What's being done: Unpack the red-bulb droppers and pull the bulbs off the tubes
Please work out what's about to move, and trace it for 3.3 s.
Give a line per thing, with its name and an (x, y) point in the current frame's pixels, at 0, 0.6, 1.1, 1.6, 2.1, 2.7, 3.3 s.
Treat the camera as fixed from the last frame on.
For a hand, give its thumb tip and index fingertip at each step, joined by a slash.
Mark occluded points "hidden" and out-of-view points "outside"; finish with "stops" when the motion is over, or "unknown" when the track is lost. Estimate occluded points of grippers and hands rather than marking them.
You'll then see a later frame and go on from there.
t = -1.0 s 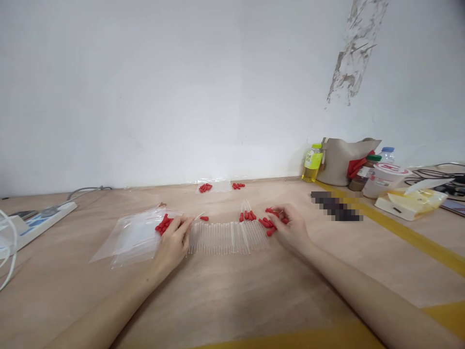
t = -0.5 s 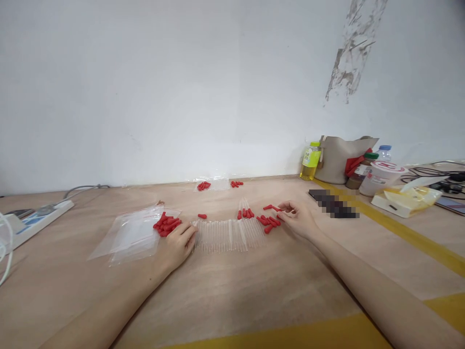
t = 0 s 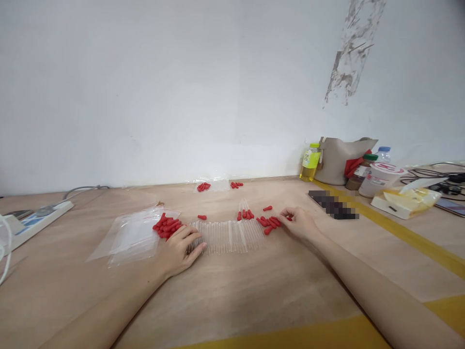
clear dropper tube: hidden (249, 206) (242, 195) (227, 245) (223, 250) (191, 230) (192, 238)
red rubber bulb: (252, 215) (253, 216) (251, 203) (239, 246) (237, 250) (277, 208) (283, 217)
left hand: (202, 243)/(203, 237) (200, 241)/(204, 235) (201, 241)/(205, 229) (218, 245)/(227, 240) (218, 247)/(221, 248) (191, 230)/(201, 221) (204, 239)/(208, 227)
right hand: (279, 216)/(280, 221) (255, 211)/(257, 217) (252, 205)/(254, 208) (240, 245)/(236, 243) (246, 247)/(241, 250) (281, 211)/(278, 208) (274, 218)/(279, 219)

